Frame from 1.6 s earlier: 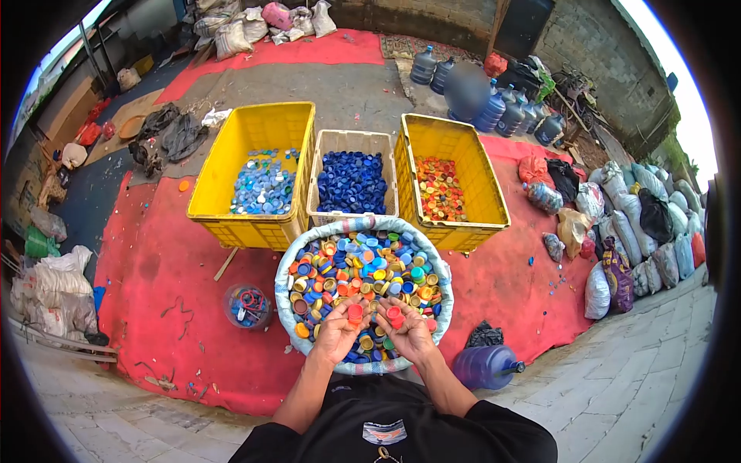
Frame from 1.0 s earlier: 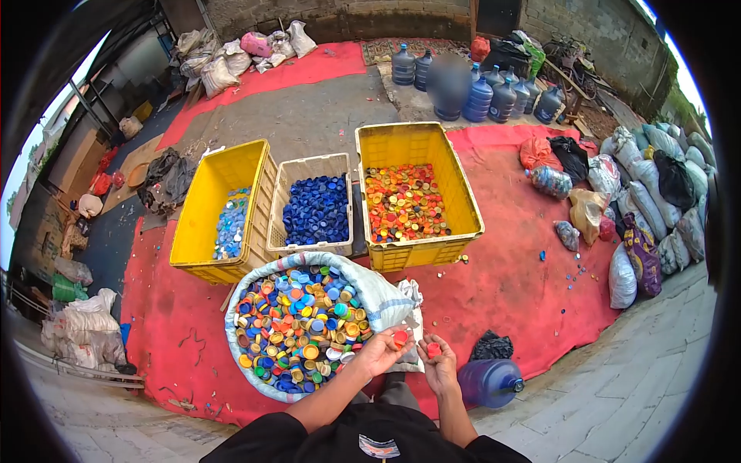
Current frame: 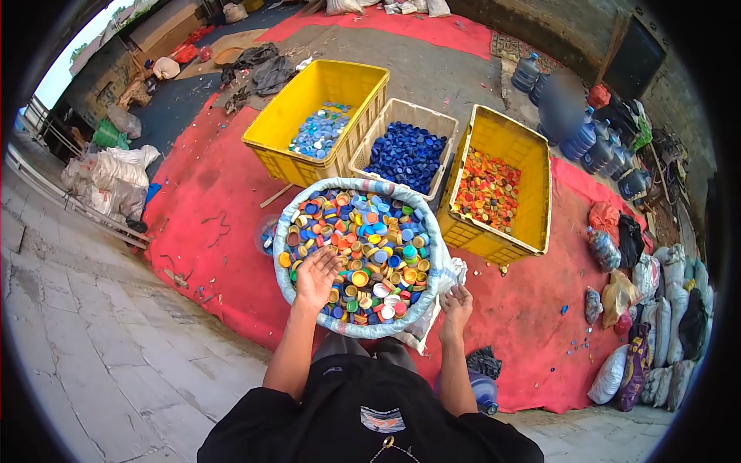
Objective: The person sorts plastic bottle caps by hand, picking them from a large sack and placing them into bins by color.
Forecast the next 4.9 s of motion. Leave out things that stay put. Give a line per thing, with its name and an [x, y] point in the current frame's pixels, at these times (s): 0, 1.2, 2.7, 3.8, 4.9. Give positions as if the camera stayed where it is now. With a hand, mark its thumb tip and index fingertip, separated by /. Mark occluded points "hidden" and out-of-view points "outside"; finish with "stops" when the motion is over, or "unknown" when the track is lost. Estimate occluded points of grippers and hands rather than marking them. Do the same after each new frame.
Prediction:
dark blue bottle caps: hidden hidden [269, 223] hidden [329, 220]
dark blue bottle caps: hidden hidden hidden [335, 210] [360, 284]
left hand: [316, 254]/[328, 249] [262, 245]/[262, 241] [261, 216]/[271, 214] [271, 245]/[270, 248] [324, 218]/[327, 215]
right hand: [450, 298]/[460, 284] [318, 216]/[332, 202] [321, 240]/[329, 230] [324, 212]/[326, 203] [365, 286]/[364, 266]

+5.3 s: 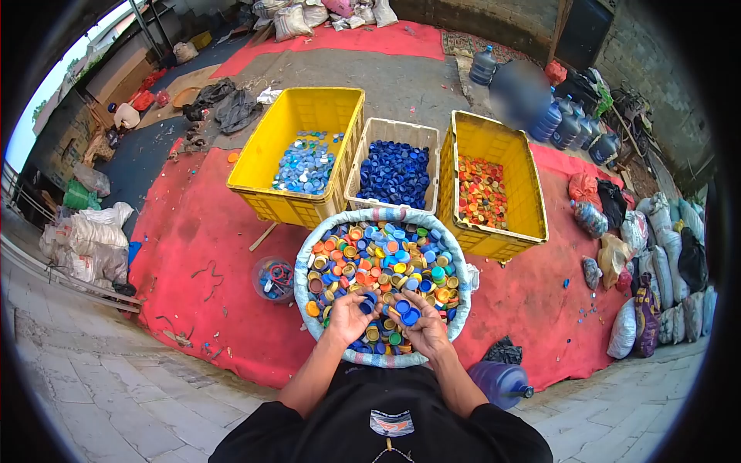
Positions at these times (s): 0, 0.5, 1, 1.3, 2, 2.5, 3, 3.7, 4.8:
dark blue bottle caps: [406, 313] [418, 188] hidden hidden hidden hidden hidden hidden hidden
gold bottle caps: hidden hidden hidden hidden hidden hidden [417, 317] [395, 316] [385, 300]
left hand: [362, 298]/[370, 290] [355, 178]/[372, 180] [322, 262]/[330, 255] [312, 297]/[314, 294] [333, 330]/[332, 328] [334, 332]/[328, 328] [346, 315]/[345, 289] [349, 311]/[343, 287] [349, 312]/[346, 312]
right hand: [413, 329]/[404, 292] [422, 203]/[420, 195] [420, 301]/[423, 286] [414, 313]/[414, 302] [365, 298]/[364, 285] [358, 295]/[356, 281] [419, 299]/[406, 299] [392, 318]/[394, 314] [389, 297]/[384, 288]

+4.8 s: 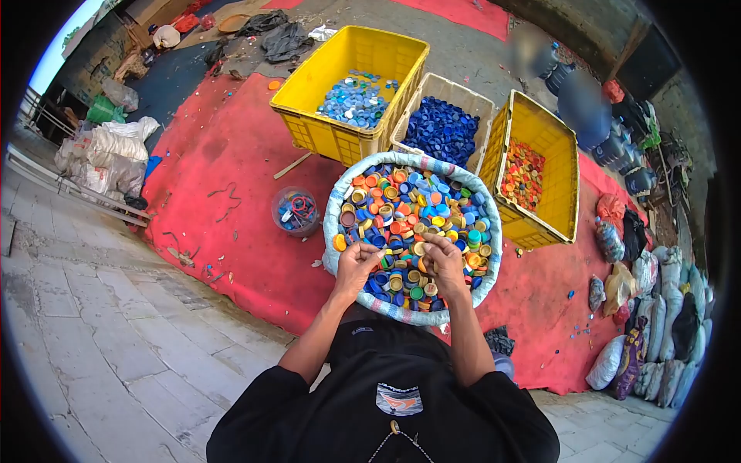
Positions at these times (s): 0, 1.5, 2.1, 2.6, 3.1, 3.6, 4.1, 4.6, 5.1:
gold bottle caps: [421, 249] [436, 238] [456, 252] [474, 264] [507, 322] [572, 209] hidden hidden hidden
gold bottle caps: hidden [371, 262] [361, 265] [411, 260] [486, 296] hidden hidden hidden hidden
left hand: [383, 252]/[379, 252] [379, 238]/[387, 239] [363, 244]/[371, 243] [413, 243]/[426, 242] [494, 285]/[502, 287] [560, 161]/[547, 180] [431, 213]/[439, 219] [398, 264]/[399, 270] [390, 264]/[389, 265]
right hand: [427, 247]/[422, 236] [426, 248]/[435, 239] [415, 229]/[426, 229] [487, 245]/[473, 247] [521, 316]/[513, 303] [580, 233]/[572, 220] [502, 279]/[509, 270] [462, 270]/[469, 258] [447, 244]/[456, 236]

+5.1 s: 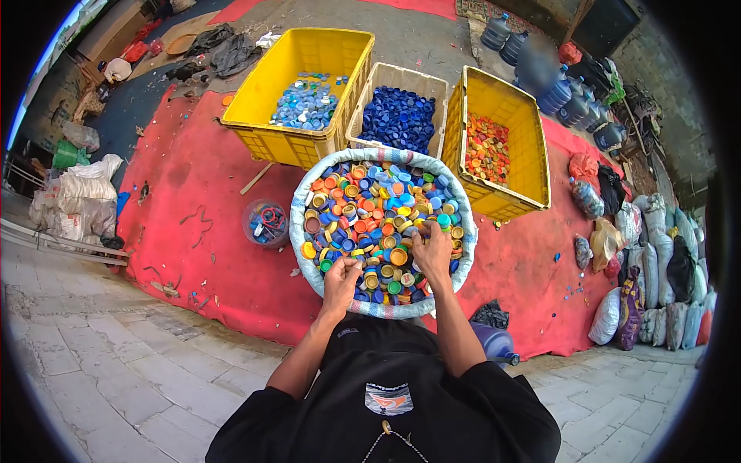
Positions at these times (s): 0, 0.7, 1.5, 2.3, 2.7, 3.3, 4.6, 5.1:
dark blue bottle caps: hidden [343, 261] hidden [324, 265] [311, 275] hidden [302, 277] [344, 261]
dark blue bottle caps: hidden hidden hidden hidden hidden [389, 265] hidden [406, 252]
left hand: [361, 264]/[360, 265] [352, 259]/[344, 248] [396, 255]/[397, 253] [318, 244]/[324, 250] [309, 257]/[312, 256] [338, 267]/[329, 243] [289, 265]/[303, 261] [338, 245]/[349, 240]
right hand: [416, 234]/[424, 224] [415, 255]/[425, 234] [391, 268]/[406, 243] [399, 253]/[403, 230] [347, 252]/[346, 225] [405, 251]/[390, 247] [360, 276]/[354, 265] [409, 239]/[398, 233]

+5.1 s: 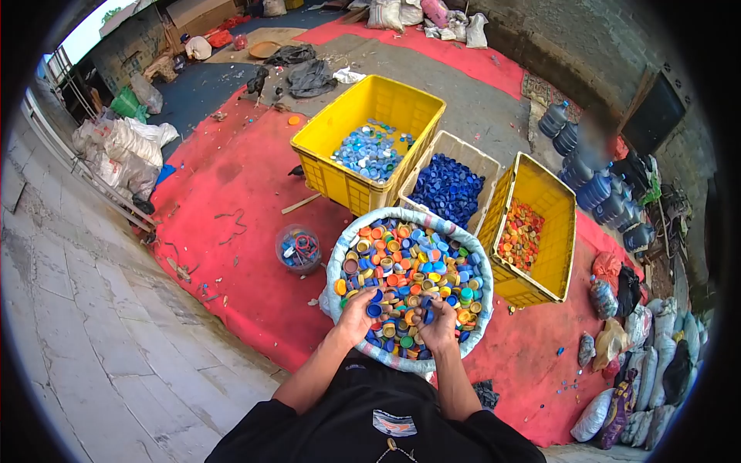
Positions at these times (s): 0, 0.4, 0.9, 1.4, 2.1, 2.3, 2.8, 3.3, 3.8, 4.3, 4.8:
dark blue bottle caps: [374, 306] [402, 292] hidden hidden hidden hidden hidden hidden hidden hidden hidden
light blue bottle caps: hidden hidden hidden hidden hidden hidden [434, 255] [453, 307] [443, 345] [445, 325] [447, 304]
light blue bottle caps: hidden hidden hidden hidden hidden hidden hidden hidden hidden [391, 244] [349, 280]
left hand: [373, 290]/[383, 288] [401, 278]/[407, 280] [425, 175]/[428, 190] [344, 256]/[359, 264] [335, 292]/[334, 286] [337, 295]/[336, 289] [354, 278]/[353, 274] [409, 242]/[405, 234] [426, 244]/[428, 232] [385, 234]/[393, 233] [353, 260]/[356, 264]
right hand: [434, 301]/[426, 294] [439, 313]/[431, 295] [473, 219]/[479, 212] [442, 303]/[447, 294] [403, 299]/[407, 289] [422, 279]/[426, 269] [428, 257]/[439, 247] [467, 299]/[465, 291] [454, 324]/[448, 321] [438, 271]/[447, 262] [432, 251]/[429, 239]

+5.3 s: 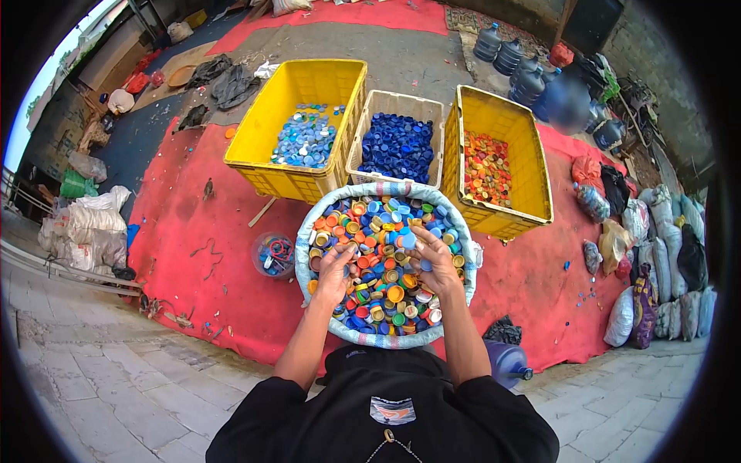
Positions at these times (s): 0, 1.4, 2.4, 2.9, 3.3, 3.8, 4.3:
light blue bottle caps: [416, 250] [407, 302] hidden hidden hidden hidden hidden
orange bottle cap: hidden hidden hidden hidden [363, 263] [351, 262] [324, 302]
left hand: [352, 247]/[352, 250] [347, 260]/[352, 253] [294, 214]/[306, 213] [377, 278]/[370, 267] [367, 268]/[360, 248] [365, 261]/[357, 250] [316, 284]/[322, 289]
right hand: [417, 245]/[412, 229] [408, 284]/[399, 285] [395, 241]/[399, 213] [408, 306]/[410, 288] [419, 307]/[420, 290] [413, 303]/[414, 288] [383, 266]/[375, 247]

